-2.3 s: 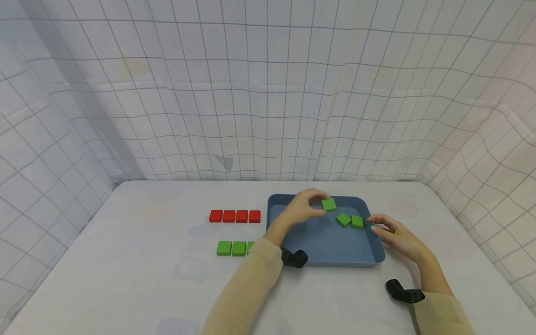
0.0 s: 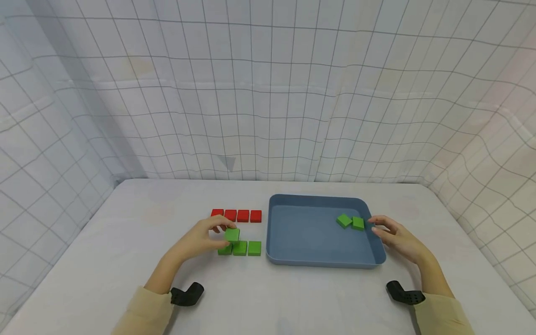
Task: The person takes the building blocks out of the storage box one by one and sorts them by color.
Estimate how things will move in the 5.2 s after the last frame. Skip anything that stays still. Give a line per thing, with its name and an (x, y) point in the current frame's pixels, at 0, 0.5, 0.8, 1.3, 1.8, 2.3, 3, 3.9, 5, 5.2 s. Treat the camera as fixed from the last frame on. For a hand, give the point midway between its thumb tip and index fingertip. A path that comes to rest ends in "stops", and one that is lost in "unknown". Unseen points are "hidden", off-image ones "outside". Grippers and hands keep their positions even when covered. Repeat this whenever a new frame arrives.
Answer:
green square block: (232, 235) (210, 243) stops
left hand: (224, 236) (203, 244) (202, 247) (203, 247) (204, 246) (219, 233) (265, 219) (305, 202) (328, 212) (330, 214)

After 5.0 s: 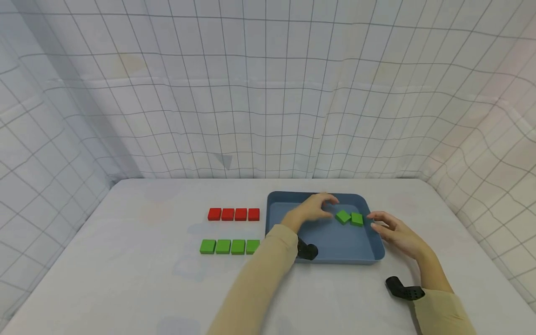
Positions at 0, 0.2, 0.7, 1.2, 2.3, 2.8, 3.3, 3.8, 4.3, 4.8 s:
green square block: (343, 217) (343, 217) (343, 217) (343, 218) (342, 213) (343, 211) (338, 219) (317, 225) (297, 229) (272, 232)
left hand: (327, 209) (328, 211) (332, 214) (333, 216) (331, 214) (331, 212) (327, 219) (307, 226) (286, 230) (262, 234)

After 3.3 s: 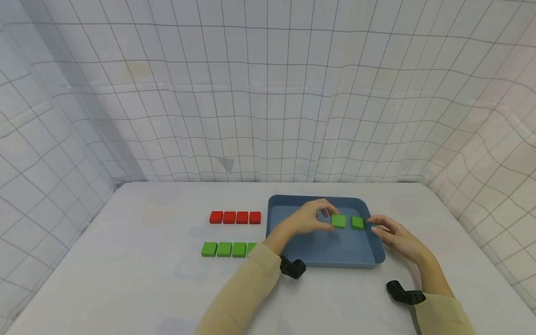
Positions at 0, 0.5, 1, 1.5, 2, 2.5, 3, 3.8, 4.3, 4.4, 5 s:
green square block: (338, 221) (318, 228) (297, 232) (272, 235) (240, 236) (205, 239) (192, 246) stops
left hand: (327, 222) (307, 229) (287, 233) (263, 236) (230, 236) (197, 240) (183, 246) (185, 250) (186, 245) (187, 243) (221, 219)

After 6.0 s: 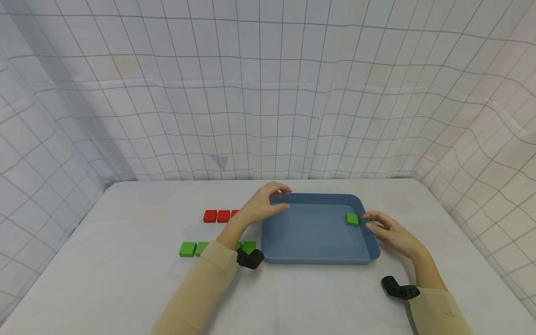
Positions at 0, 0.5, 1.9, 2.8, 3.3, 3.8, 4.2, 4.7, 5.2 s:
green square block: (353, 219) (353, 219) (353, 219) (352, 219) (352, 218) (351, 217) (348, 214) (343, 214) (333, 220)
left hand: (282, 199) (306, 196) (340, 215) (343, 220) (342, 218) (341, 216) (337, 214) (332, 215) (322, 220)

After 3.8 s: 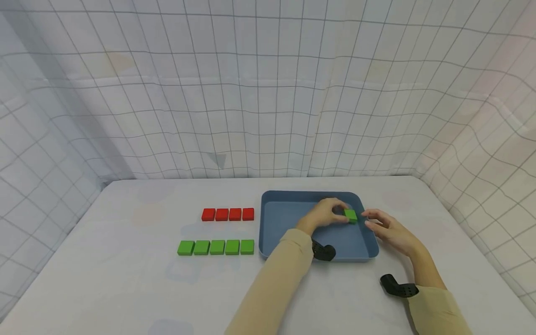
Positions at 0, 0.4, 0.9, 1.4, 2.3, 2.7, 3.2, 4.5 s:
green square block: (350, 215) (347, 212) (342, 213) (333, 218) (284, 222) (261, 222) (230, 226) (167, 247)
left hand: (340, 215) (336, 212) (332, 213) (321, 218) (273, 223) (251, 224) (219, 227) (156, 246)

